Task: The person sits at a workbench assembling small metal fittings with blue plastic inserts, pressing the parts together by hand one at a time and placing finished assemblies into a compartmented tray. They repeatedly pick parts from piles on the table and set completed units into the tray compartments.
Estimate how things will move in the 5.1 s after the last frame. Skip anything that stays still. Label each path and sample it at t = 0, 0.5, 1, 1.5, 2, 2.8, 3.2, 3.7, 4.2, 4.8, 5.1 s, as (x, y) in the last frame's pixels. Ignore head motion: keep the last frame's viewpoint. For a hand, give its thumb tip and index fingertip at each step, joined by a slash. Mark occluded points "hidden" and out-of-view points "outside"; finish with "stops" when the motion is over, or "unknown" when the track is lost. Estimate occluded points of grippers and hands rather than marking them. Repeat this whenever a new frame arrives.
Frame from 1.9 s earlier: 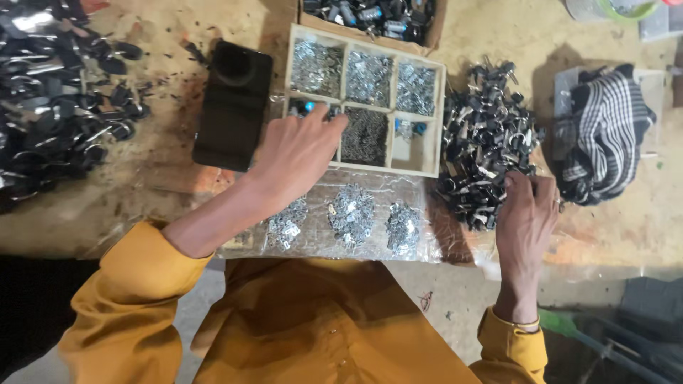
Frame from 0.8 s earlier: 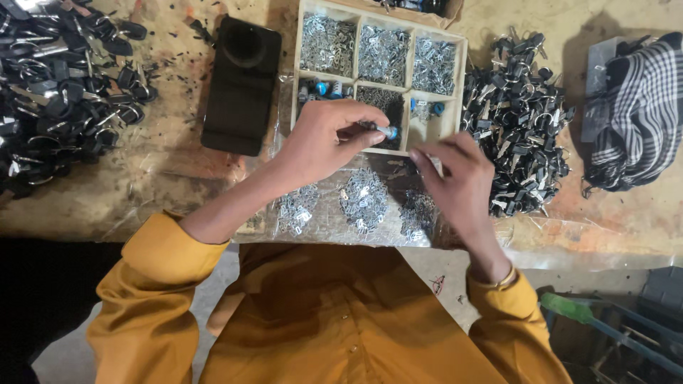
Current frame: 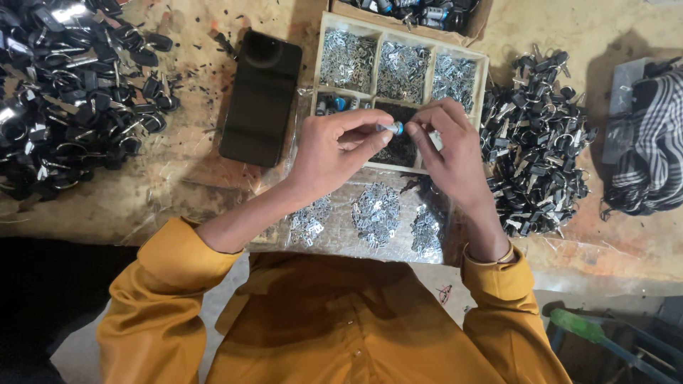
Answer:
metal lock cylinder with blue cap: (392, 128) (385, 139) (382, 144) (391, 137) (406, 120) (405, 115) (406, 117) (399, 121) (413, 109) stops
left hand: (384, 137)/(388, 121) (382, 149)/(380, 133) (381, 153)/(378, 138) (390, 146)/(388, 131) (399, 132)/(397, 117) (397, 129)/(394, 113) (398, 129)/(395, 113) (401, 132)/(397, 116) (401, 120)/(402, 105) (411, 117)/(412, 99) (407, 120)/(406, 104)
right hand: (411, 129)/(416, 123) (398, 137)/(399, 130) (395, 138)/(396, 133) (402, 133)/(400, 128) (424, 121)/(419, 107) (412, 131)/(414, 118) (423, 112)/(423, 102) (413, 124)/(409, 112) (416, 126)/(422, 114) (435, 102)/(436, 98) (434, 106)/(427, 101)

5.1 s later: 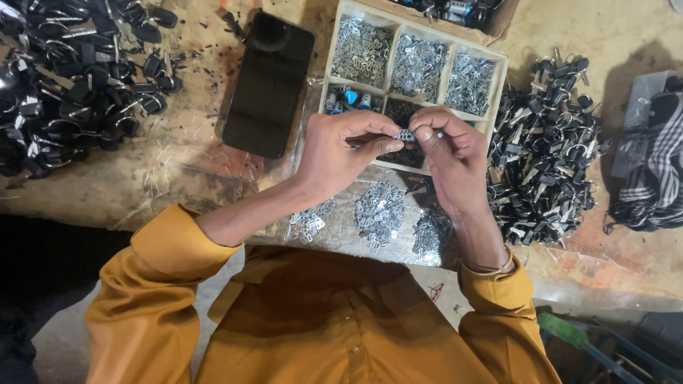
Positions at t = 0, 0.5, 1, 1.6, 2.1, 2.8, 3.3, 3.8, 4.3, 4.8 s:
metal lock cylinder with blue cap: (406, 135) (401, 134) (411, 122) (406, 126) (411, 115) (365, 220) (371, 251) (373, 246) (363, 246) (356, 244)
left hand: (395, 144)/(395, 130) (394, 141)/(395, 129) (398, 132)/(398, 122) (399, 135)/(400, 122) (397, 123)/(398, 112) (350, 229)/(348, 217) (361, 262)/(362, 247) (358, 260)/(360, 247) (348, 256)/(352, 243) (346, 254)/(346, 240)
right hand: (421, 132)/(415, 128) (409, 133)/(408, 125) (420, 134)/(421, 121) (412, 121)/(416, 117) (439, 183)/(442, 173) (406, 258)/(430, 236) (401, 265)/(404, 257) (380, 260)/(385, 255) (392, 263)/(413, 237) (392, 265)/(403, 245)

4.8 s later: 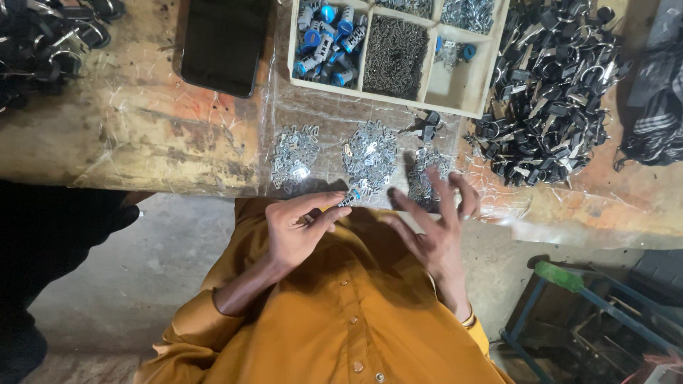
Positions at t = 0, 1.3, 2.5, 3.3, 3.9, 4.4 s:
metal lock cylinder with blue cap: (350, 198) (288, 199) (345, 200) (340, 210) (331, 206) (331, 205)
left hand: (340, 210)/(339, 195) (281, 213)/(276, 199) (336, 212)/(335, 197) (329, 221)/(330, 207) (323, 219)/(320, 202) (322, 219)/(321, 202)
right hand: (389, 219)/(399, 197) (307, 206)/(313, 180) (357, 210)/(359, 203) (376, 219)/(392, 199) (363, 222)/(368, 214) (342, 214)/(365, 191)

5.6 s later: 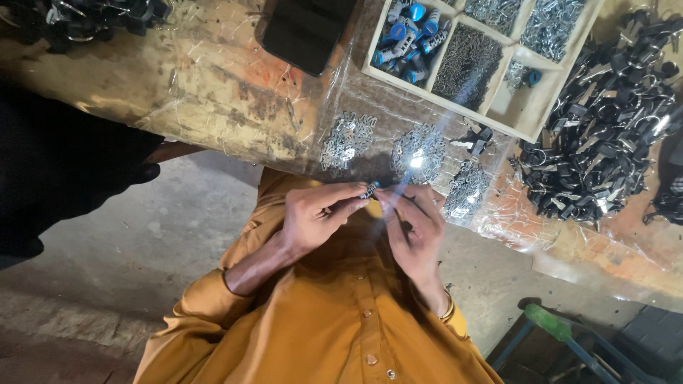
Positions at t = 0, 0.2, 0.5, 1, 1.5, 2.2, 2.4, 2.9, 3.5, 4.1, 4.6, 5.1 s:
metal lock cylinder with blue cap: (369, 190) (375, 188) (361, 185) (360, 185) (373, 187) (379, 187) (380, 187) (388, 192) (399, 199) (410, 187) (440, 175) hidden
black-headed keys on a ring: (477, 141) (477, 141) (477, 141) (477, 141) (477, 141) (477, 141) (477, 141) (477, 141) (496, 130) (450, 194) (474, 185) hidden
left hand: (360, 203)/(361, 185) (357, 202)/(363, 187) (352, 197)/(353, 182) (349, 198)/(349, 182) (363, 201)/(363, 182) (358, 203)/(368, 189) (361, 201)/(368, 188) (380, 221)/(389, 207) (398, 206)/(397, 189) (407, 189)/(408, 176) (416, 198)/(405, 178) (417, 178)/(411, 161)
right hand: (382, 203)/(384, 191) (376, 202)/(390, 190) (384, 189)/(387, 177) (370, 207)/(393, 183) (396, 202)/(404, 194) (378, 205)/(390, 200) (382, 205)/(396, 198) (385, 216)/(397, 206) (487, 143)/(506, 131) (445, 200)/(452, 184) (472, 185)/(461, 170) outside

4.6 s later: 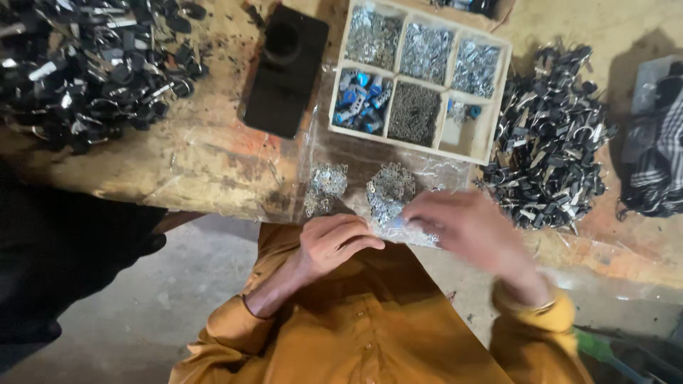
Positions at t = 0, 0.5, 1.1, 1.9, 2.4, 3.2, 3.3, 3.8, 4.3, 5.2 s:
metal lock cylinder with blue cap: hidden hidden hidden hidden (421, 64) (420, 73) (421, 71) (421, 73) (415, 77) (417, 68)
black-headed keys on a ring: hidden hidden (521, 166) (461, 156) (445, 141) hidden hidden hidden hidden hidden
left hand: (380, 243)/(367, 228) (375, 227)/(367, 215) (361, 159)/(358, 147) (378, 80)/(380, 65) (421, 79)/(443, 48) (413, 81)/(419, 60) (413, 81)/(417, 61) (412, 83)/(417, 63) (416, 87)/(415, 66) (416, 81)/(419, 57)
right hand: (420, 226)/(407, 216) (528, 54)/(531, 49) (507, 176)/(517, 166) (453, 162)/(469, 147) (455, 125)/(460, 114) (432, 89)/(437, 73) (432, 85)/(440, 70) (444, 71)/(445, 60) (432, 76)/(433, 63) (434, 75)/(435, 58)

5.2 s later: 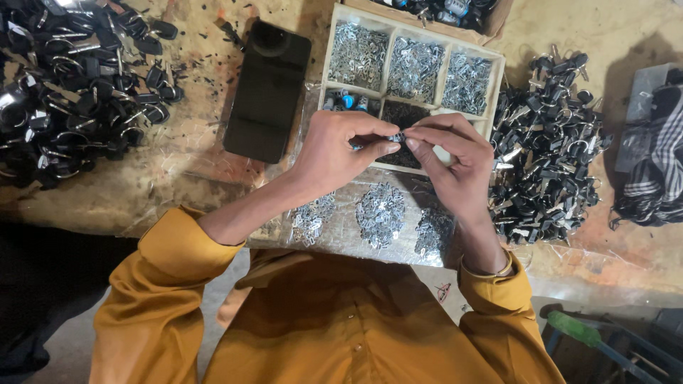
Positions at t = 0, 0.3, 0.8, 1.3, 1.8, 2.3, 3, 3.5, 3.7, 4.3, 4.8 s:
metal lock cylinder with blue cap: (395, 138) (393, 141) (395, 136) (404, 132) (403, 133) (395, 138) (403, 133) (401, 136) (401, 138) (406, 134) (408, 131)
right hand: (410, 143)/(410, 129) (408, 145)/(407, 131) (407, 145)/(405, 129) (422, 134)/(421, 116) (419, 131)/(423, 124) (406, 138)/(407, 129) (410, 144)/(416, 136) (412, 136)/(410, 129) (412, 137)/(409, 128) (413, 144)/(411, 127) (426, 124)/(430, 120)

